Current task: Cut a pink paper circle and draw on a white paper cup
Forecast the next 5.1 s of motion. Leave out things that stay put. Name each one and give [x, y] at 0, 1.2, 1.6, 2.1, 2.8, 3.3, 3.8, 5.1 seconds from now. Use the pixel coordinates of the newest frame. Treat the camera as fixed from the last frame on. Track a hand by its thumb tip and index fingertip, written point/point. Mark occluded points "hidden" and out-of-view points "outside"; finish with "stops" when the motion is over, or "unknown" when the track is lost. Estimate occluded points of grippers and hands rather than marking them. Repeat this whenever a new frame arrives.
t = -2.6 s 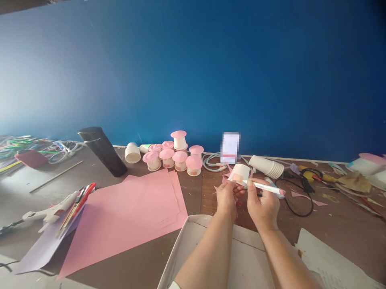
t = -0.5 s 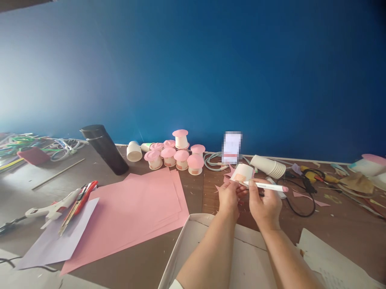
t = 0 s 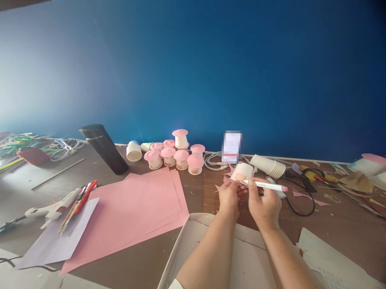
left hand: [240, 179]/[239, 182] [242, 180]/[241, 182] [243, 180]/[242, 184] [243, 181]/[243, 184] [244, 181]/[243, 185] [244, 180]/[242, 186] [247, 180]/[245, 187] [247, 182]/[247, 188]

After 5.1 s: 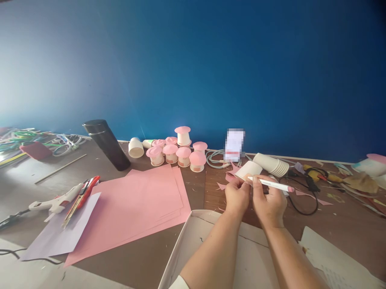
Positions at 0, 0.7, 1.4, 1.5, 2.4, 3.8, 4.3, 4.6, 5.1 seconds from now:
left hand: [250, 180]/[250, 187] [251, 180]/[251, 188] [249, 181]/[250, 186] [249, 181]/[250, 186] [247, 176]/[245, 184] [244, 177]/[245, 177] [248, 179]/[247, 180] [249, 179]/[248, 182] [248, 179]/[248, 184]

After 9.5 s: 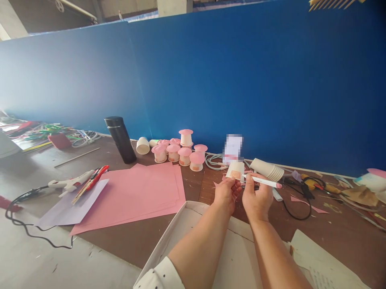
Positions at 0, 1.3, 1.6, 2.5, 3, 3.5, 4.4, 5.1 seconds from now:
white marker with pink end: [263, 181] [256, 179] [258, 180] [262, 181] [255, 181] [258, 181] [260, 182] [262, 180]
left hand: [234, 177]/[235, 178] [237, 177]/[235, 179] [236, 177]/[236, 179] [237, 179]/[238, 181] [239, 180]/[242, 182] [241, 180]/[243, 185] [238, 178]/[238, 180] [237, 177]/[237, 181]

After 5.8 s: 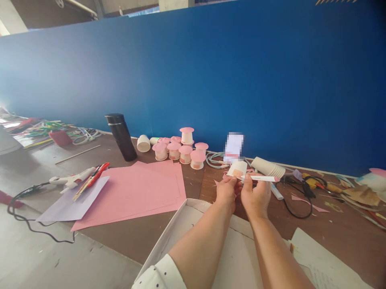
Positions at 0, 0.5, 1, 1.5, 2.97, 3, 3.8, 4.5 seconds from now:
white marker with pink end: [261, 178] [260, 178] [256, 178] stops
left hand: [237, 176]/[237, 179] [238, 176]/[237, 180] [237, 176]/[234, 179] [237, 177]/[235, 179] [240, 176]/[242, 181] [240, 176]/[242, 181] [242, 178]/[243, 182] [240, 179]/[243, 184]

